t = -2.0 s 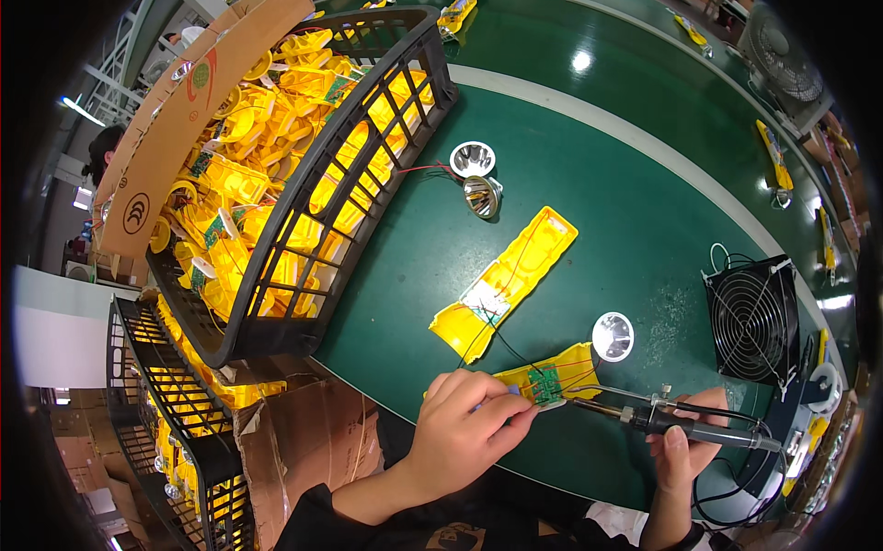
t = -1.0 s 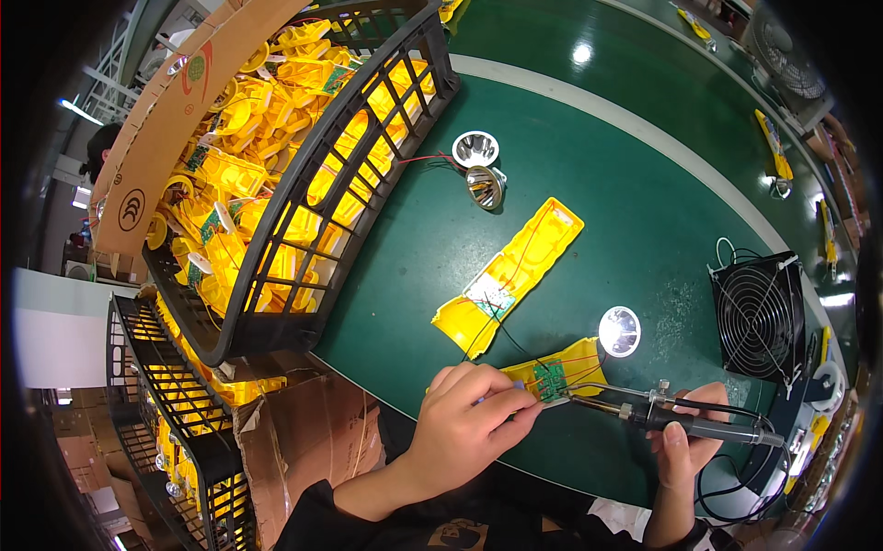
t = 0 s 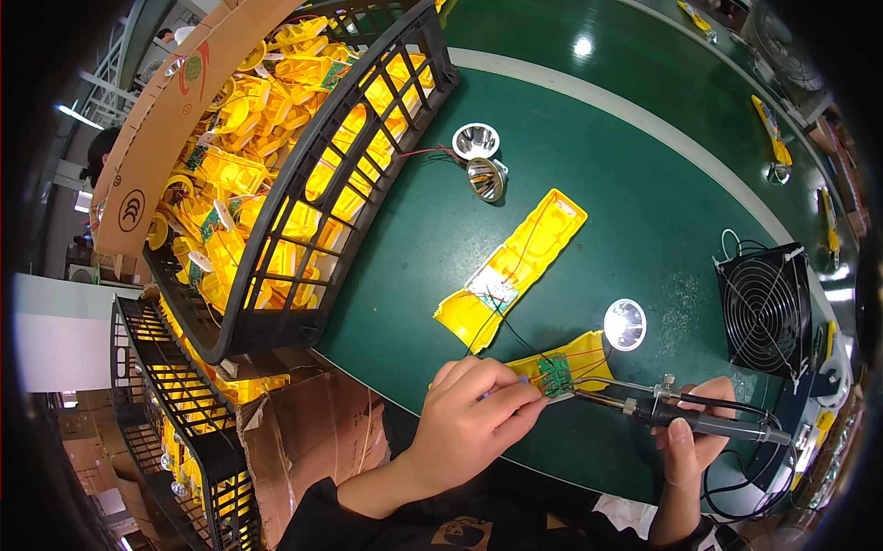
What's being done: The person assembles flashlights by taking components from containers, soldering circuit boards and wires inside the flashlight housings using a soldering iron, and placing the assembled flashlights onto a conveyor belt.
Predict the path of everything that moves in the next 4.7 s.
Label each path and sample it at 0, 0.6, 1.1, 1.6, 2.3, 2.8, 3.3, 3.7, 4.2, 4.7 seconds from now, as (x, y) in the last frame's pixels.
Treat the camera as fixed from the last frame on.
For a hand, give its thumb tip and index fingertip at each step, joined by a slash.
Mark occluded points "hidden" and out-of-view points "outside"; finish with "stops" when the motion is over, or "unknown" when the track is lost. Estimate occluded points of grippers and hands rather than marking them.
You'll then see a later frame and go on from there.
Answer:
soldering iron: (673, 415) (703, 414) (705, 415) (712, 417) (718, 464) (706, 468) (695, 471) (708, 471) (710, 475) (710, 462)
yellow flashlight housing with battery and wired reflector: hidden (553, 371) (549, 369) (545, 364) (573, 276) outside (564, 32) stops
right hand: (672, 420)/(689, 397) (722, 421)/(725, 400) (721, 422)/(727, 402) (728, 424)/(732, 402) (723, 477)/(726, 461) (695, 463)/(696, 456) (694, 466)/(696, 461) (718, 475)/(719, 469) (719, 476)/(719, 474) (715, 469)/(720, 453)

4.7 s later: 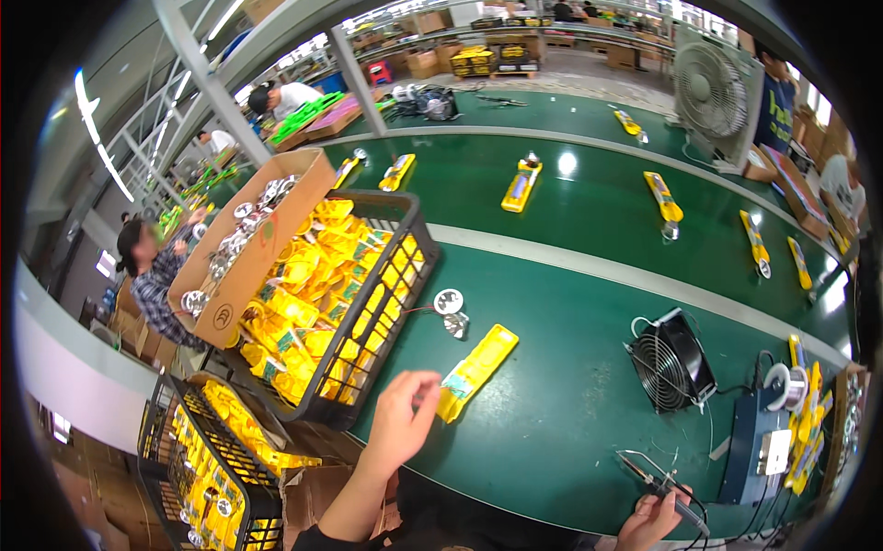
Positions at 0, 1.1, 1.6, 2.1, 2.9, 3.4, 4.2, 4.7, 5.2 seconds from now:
soldering iron: (665, 492) (668, 490) (657, 475) (569, 460) (559, 464) (557, 466) (553, 467) (581, 463) (588, 463)
yellow flashlight housing with circuit board: (475, 372) (475, 372) (475, 372) (475, 372) (475, 372) (475, 372) (475, 372) (475, 372) (498, 447)
silver reflector cup with wires: (455, 324) (462, 416) hidden hidden hidden hidden hidden hidden hidden
left hand: (440, 387)/(438, 380) (480, 414)/(465, 385) (471, 419)/(475, 414) (462, 473)/(456, 470) (468, 479)/(462, 474) (468, 478)/(463, 474) unknown
right hand: (670, 495)/(676, 483) (678, 489)/(674, 486) (672, 472)/(673, 464) (567, 459)/(590, 446) (558, 464)/(580, 449) (553, 465)/(577, 453) (551, 467)/(575, 454) (580, 464)/(599, 447) (591, 463)/(607, 448)

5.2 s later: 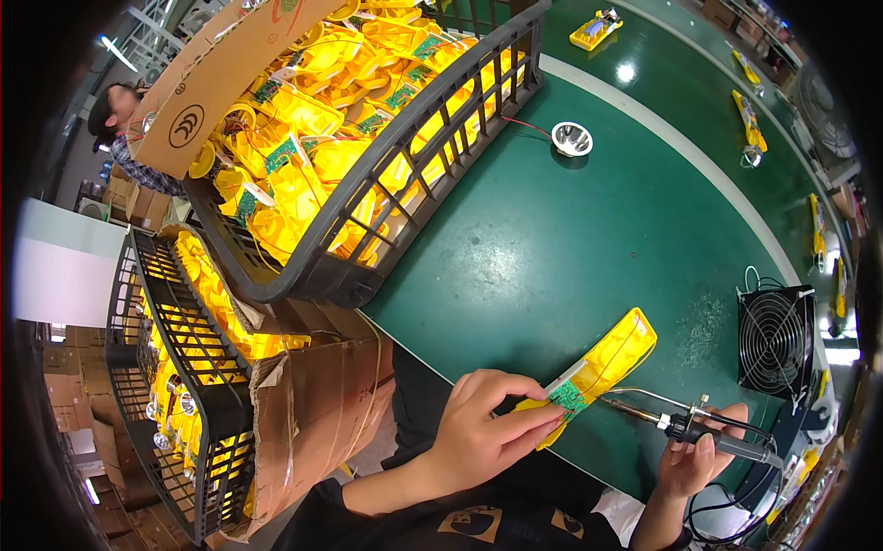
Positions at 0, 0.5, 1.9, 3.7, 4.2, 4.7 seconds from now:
soldering iron: (694, 433) (695, 435) (699, 441) (666, 449) (664, 453) (688, 458)
left hand: (546, 423)/(557, 408) (557, 444)/(572, 426) (536, 429)/(541, 423) (543, 426)/(543, 427) unknown
right hand: (704, 437)/(714, 419) (709, 436)/(714, 419) (712, 442)/(721, 426) (672, 454)/(688, 433) (667, 458)/(688, 435) (689, 468)/(705, 446)

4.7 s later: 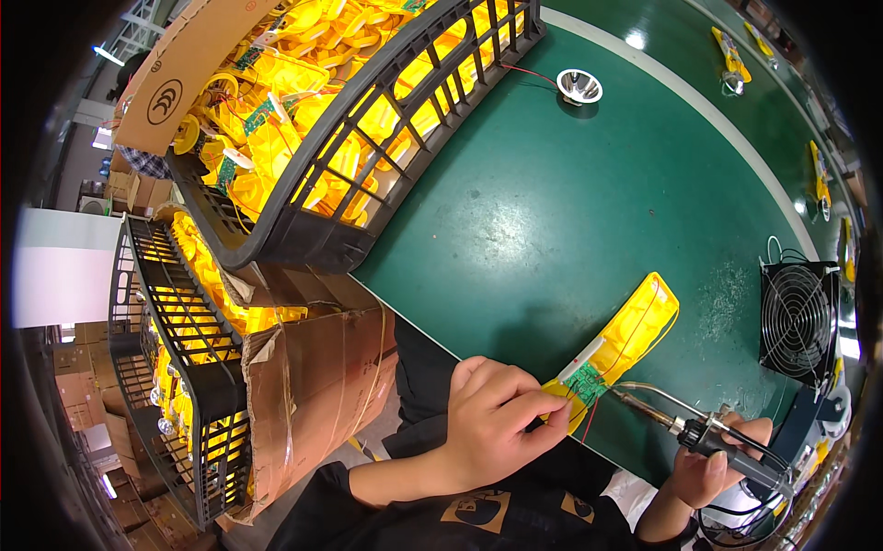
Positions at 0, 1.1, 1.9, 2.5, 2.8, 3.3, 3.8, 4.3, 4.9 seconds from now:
soldering iron: (711, 444) (734, 465) hidden hidden (683, 434) (694, 456) (697, 409) (731, 418) (670, 345)
yellow flashlight housing with circuit board: (610, 351) (599, 364) (122, 345) (162, 339) hidden hidden hidden hidden hidden
right hand: (711, 455)/(728, 431) (744, 474)/(747, 453) (640, 387)/(650, 378) (640, 428)/(658, 406) (700, 443)/(710, 415) (712, 460)/(712, 447) (711, 426)/(706, 400) (710, 441)/(730, 418) outside/(668, 538)

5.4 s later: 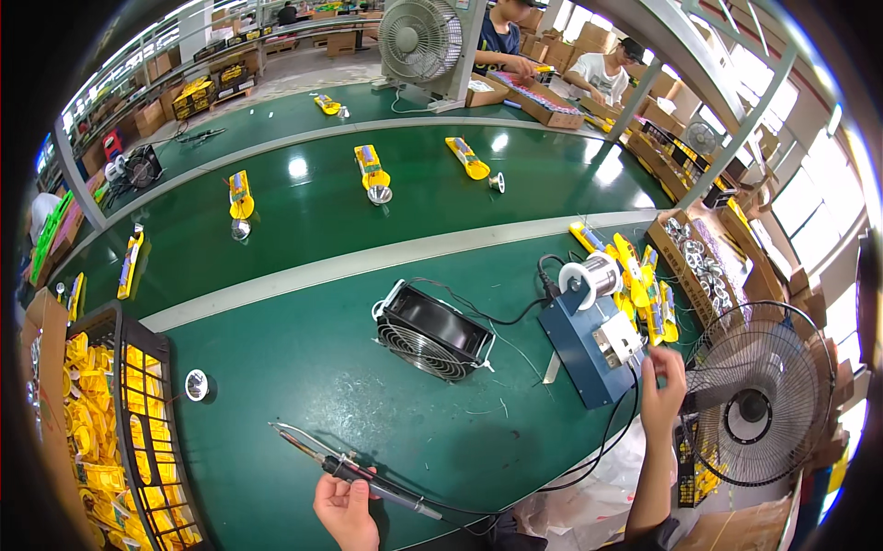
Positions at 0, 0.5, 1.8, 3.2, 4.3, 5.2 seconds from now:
left hand: (354, 477)/(346, 469) (359, 478)/(355, 473) (369, 479)/(358, 478) (380, 484)/(365, 475) (348, 477)/(360, 454) (342, 482)/(357, 471)
right hand: (647, 362)/(652, 353) (602, 309)/(609, 312) (609, 308)/(573, 265) (615, 297)/(586, 246) (528, 459)/(531, 435) (506, 477)/(502, 454)

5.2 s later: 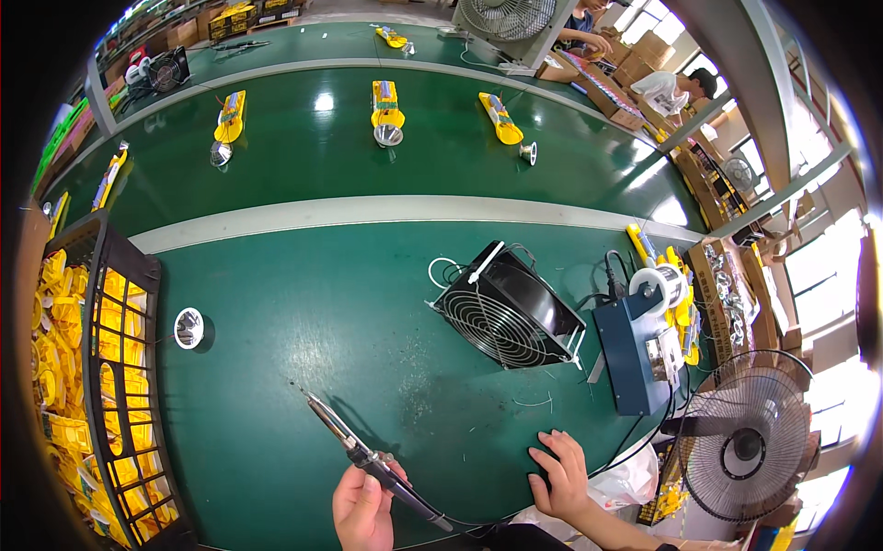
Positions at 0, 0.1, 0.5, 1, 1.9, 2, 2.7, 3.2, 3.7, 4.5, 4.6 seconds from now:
soldering iron: (374, 466) (373, 464) (372, 465) (372, 466) (387, 459) (387, 458) (387, 456) (396, 446) (483, 430) (554, 420) (561, 423)
left hand: (369, 475)/(386, 460) (370, 476)/(387, 461) (369, 475)/(387, 463) (370, 475)/(387, 463) (386, 475)/(402, 453) (386, 475)/(402, 453) (387, 476)/(403, 452) (404, 466)/(414, 439) (495, 459)/(488, 419) (430, 530)/(440, 510) (416, 537)/(427, 520)

